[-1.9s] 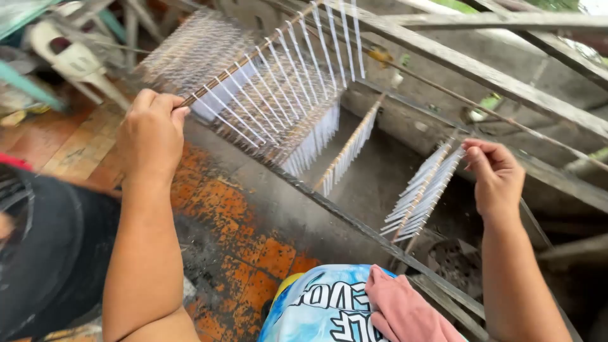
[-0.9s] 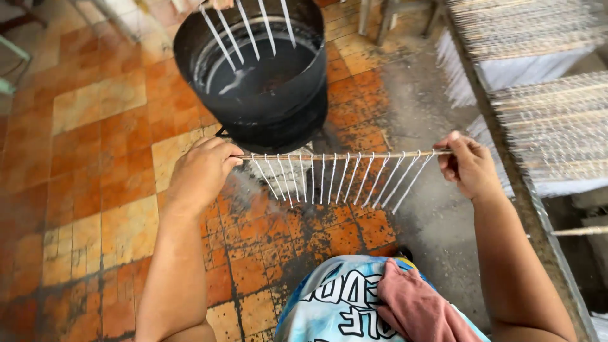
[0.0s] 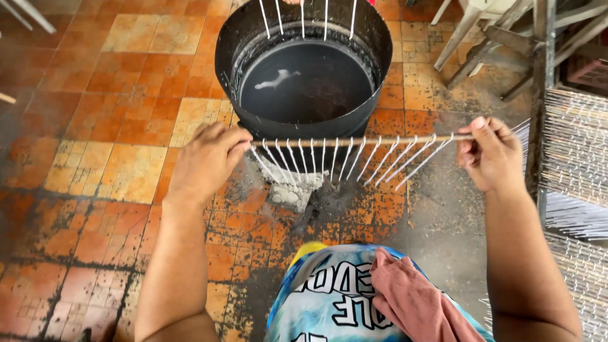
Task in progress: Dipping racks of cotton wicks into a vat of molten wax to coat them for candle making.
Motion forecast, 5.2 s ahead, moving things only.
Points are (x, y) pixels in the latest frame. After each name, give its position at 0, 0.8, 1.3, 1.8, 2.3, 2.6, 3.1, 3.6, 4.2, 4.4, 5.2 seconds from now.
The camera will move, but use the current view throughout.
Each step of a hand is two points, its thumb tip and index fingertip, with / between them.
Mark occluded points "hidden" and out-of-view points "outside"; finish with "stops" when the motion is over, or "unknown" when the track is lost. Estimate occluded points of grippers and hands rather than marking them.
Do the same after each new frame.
wooden stick with hanging white wicks: (350, 143) (346, 32) outside (311, 62) (311, 87) (312, 92) (312, 98) (309, 97) (303, 39) (297, 8) outside
left hand: (249, 147)/(248, 144) (300, 42)/(296, 41) (272, 2)/outside (283, 71)/(283, 69) (294, 93)/(294, 92) (296, 99)/(295, 97) (295, 103)/(295, 102) (294, 103)/(294, 101) (274, 47)/(276, 47) (266, 18)/(267, 18) outside
right hand: (475, 122)/(464, 133) outside/(479, 12) (453, 16)/(445, 14) (388, 80)/(386, 79) (326, 120)/(339, 107) (324, 124)/(338, 107) (322, 129)/(336, 112) (322, 129)/(334, 111) (324, 126)/(333, 118) (324, 126)/(332, 122) (324, 121)/(333, 125)

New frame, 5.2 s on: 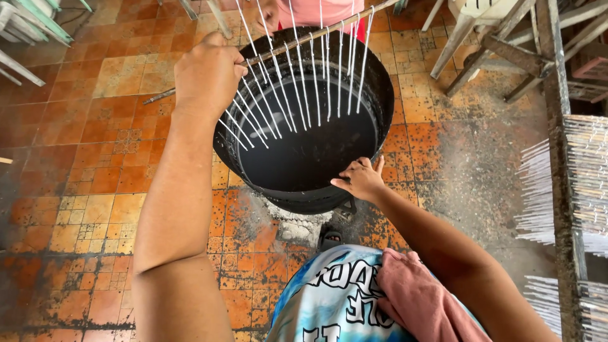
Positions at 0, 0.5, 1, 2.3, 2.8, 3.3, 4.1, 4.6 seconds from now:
wooden stick with hanging white wicks: (277, 51) (305, 133) (307, 133) (301, 115) (286, 68) (284, 56) (270, 55) (270, 52)
left hand: (246, 70)/(241, 63) (282, 147)/(282, 144) (291, 144)/(291, 141) (279, 125)/(278, 125) (247, 84)/(244, 80) (294, 45)/(291, 30) (327, 44)/(317, 45) (308, 45)/(300, 46)
right hand: (331, 180)/(340, 176) (331, 186)/(340, 179) (332, 185)/(340, 177) (364, 132)/(366, 107) (401, 40)/(392, 25) (408, 22)/(403, 24) (406, 22)/(405, 31) (413, 17)/(410, 20)

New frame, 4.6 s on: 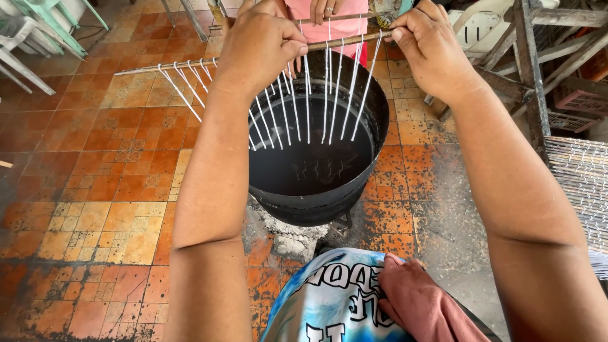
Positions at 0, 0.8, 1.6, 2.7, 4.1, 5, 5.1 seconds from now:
wooden stick with hanging white wicks: (275, 53) (281, 53) (287, 58) (298, 71) (307, 150) (302, 117) (303, 103)
left hand: (309, 48)/(302, 49) (268, 26)/(261, 37) (182, 75)/(183, 71) (264, 86)/(264, 75) (294, 156)/(294, 155) (282, 126)/(282, 124) (280, 114)/(280, 113)
right hand: (398, 30)/(396, 32) (402, 30)/(400, 33) (415, 27)/(410, 32) (410, 46)/(406, 47) (345, 159)/(340, 141) (330, 168)/(335, 162) (331, 176)/(335, 170)

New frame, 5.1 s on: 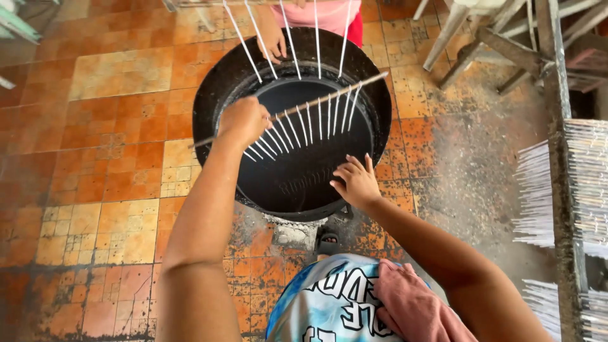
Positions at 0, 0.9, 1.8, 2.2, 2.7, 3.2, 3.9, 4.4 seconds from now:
wooden stick with hanging white wicks: (295, 109) (282, 73) (300, 121) (304, 150) (304, 148) (304, 149) (297, 132) (295, 119)
left hand: (269, 125)/(269, 123) (253, 97)/(244, 90) (270, 141)/(267, 134) (285, 161)/(285, 158) (290, 158)/(289, 156) (290, 159)/(289, 157) (274, 144)/(273, 140) (250, 142)/(252, 132)
right hand: (330, 183)/(335, 175) (330, 188)/(338, 187) (332, 188)/(337, 189) (331, 187)/(341, 190) (330, 187)/(338, 192) (331, 185)/(336, 190) (410, 107)/(413, 104) (419, 75)/(393, 83)

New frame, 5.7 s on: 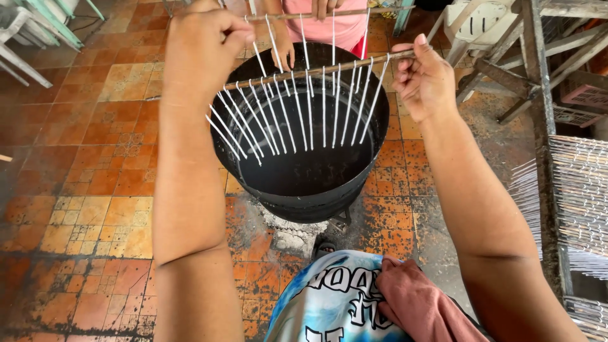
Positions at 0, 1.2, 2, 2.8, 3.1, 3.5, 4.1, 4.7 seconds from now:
wooden stick with hanging white wicks: (290, 76) (308, 140) (306, 147) (295, 107) (289, 89) (287, 100) (340, 66) outside
left hand: (254, 32)/(252, 33) (290, 148)/(291, 146) (294, 154)/(293, 152) (279, 114)/(278, 112) (273, 94)/(269, 95) (272, 104)/(267, 103) (328, 84)/(328, 77) (564, 295)/(573, 284)
right hand: (418, 39)/(400, 50) (375, 139)/(370, 139) (340, 154)/(340, 156) (393, 217)/(394, 210) outside outside outside outside

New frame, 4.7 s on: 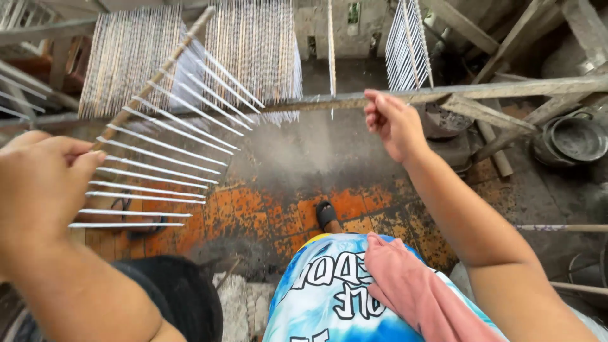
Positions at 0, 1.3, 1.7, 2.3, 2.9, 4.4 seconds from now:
wooden stick with hanging white wicks: (128, 109) outside outside outside (461, 29) (433, 35)
left hand: (99, 154)/(92, 148) outside outside (369, 34)/(367, 22) (329, 84)/(326, 76) (333, 99)/(331, 92)
right hand: (378, 104)/(366, 97) outside outside (547, 46)/(552, 52) (484, 79)/(487, 81) (437, 82)/(440, 84)

